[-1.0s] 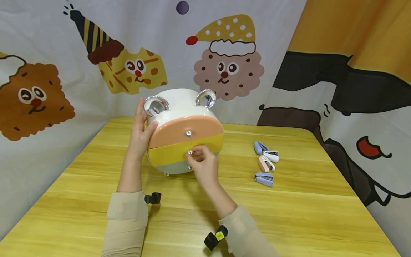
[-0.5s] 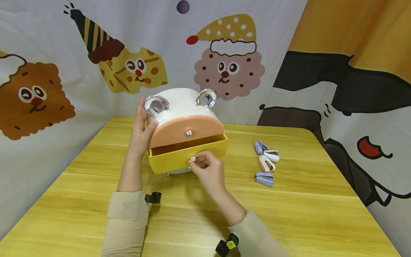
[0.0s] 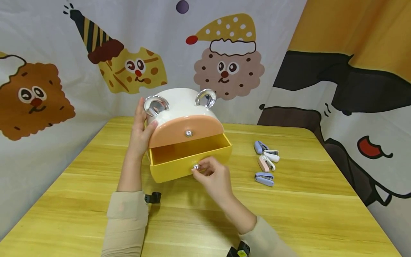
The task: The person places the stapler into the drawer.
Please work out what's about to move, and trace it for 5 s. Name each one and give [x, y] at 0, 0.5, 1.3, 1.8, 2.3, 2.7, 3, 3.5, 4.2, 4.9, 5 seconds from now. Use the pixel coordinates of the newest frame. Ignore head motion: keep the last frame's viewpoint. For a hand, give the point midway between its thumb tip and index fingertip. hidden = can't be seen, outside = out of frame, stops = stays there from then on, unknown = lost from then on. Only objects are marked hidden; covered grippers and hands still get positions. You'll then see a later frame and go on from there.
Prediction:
right hand: [195, 169] [197, 175] [203, 170] [226, 154] [256, 141] [267, 144] [270, 150] [270, 158] [267, 163] [268, 161] [269, 159]

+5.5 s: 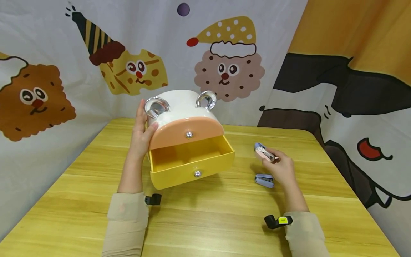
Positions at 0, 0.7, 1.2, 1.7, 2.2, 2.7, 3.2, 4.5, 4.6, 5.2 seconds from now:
pink mini stapler: [265, 155] [259, 145] [240, 143] [223, 143] [222, 151] [206, 152] stops
right hand: [267, 155] [259, 144] [241, 143] [225, 142] [220, 142] [224, 145] [240, 151] [265, 174] [265, 176] [265, 180]

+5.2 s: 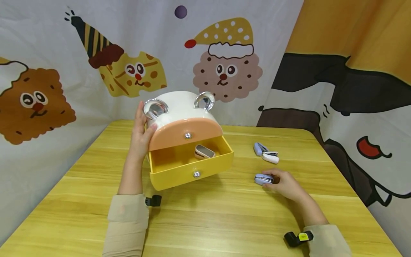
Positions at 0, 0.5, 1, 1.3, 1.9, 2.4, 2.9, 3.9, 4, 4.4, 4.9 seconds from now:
blue mini stapler: [264, 179] [260, 175] [255, 168] [247, 161] [223, 149] [202, 146] [194, 151] [195, 157] stops
right hand: [264, 180] [261, 176] [255, 168] [247, 162] [223, 149] [200, 147] [191, 151] [218, 148] [224, 146] [244, 142] [260, 138]

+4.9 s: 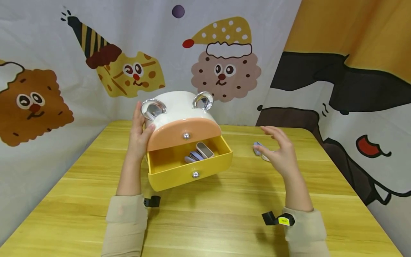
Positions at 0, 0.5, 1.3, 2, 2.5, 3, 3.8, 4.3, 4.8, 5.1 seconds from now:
white mini stapler: [266, 158] [266, 158] [266, 158] [269, 158] [268, 157] [270, 155] [271, 144] [266, 138] [257, 134] [247, 135]
right hand: [259, 138] [269, 139] [275, 148] [274, 153] [273, 155] [274, 153] [275, 142] [271, 136] [262, 132] [252, 134]

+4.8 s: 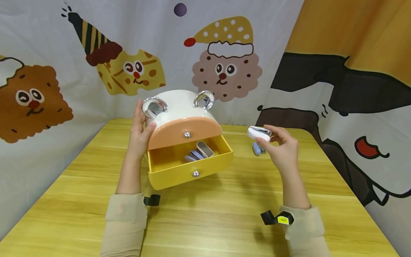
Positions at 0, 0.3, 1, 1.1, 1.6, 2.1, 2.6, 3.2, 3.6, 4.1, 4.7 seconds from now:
white mini stapler: [259, 133] [250, 135] [211, 144] [206, 146] [185, 151] [173, 154] [177, 162] [172, 161] stops
right hand: [263, 132] [253, 134] [213, 143] [208, 145] [186, 152] [172, 155] [171, 157] [189, 157] [197, 165] [198, 174] [195, 178]

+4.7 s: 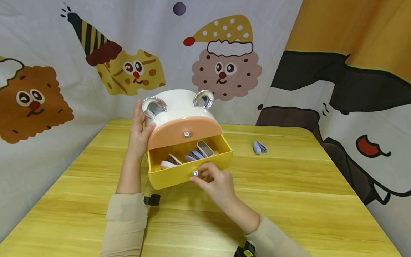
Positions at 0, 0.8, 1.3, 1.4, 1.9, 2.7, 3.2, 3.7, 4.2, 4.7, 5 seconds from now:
yellow drawer: [190, 165] [188, 161] [186, 155] [185, 153] stops
right hand: [195, 177] [192, 169] [188, 159] [188, 157] [187, 154] [190, 157] [191, 167] [190, 169] [189, 169] [189, 173] [191, 177]

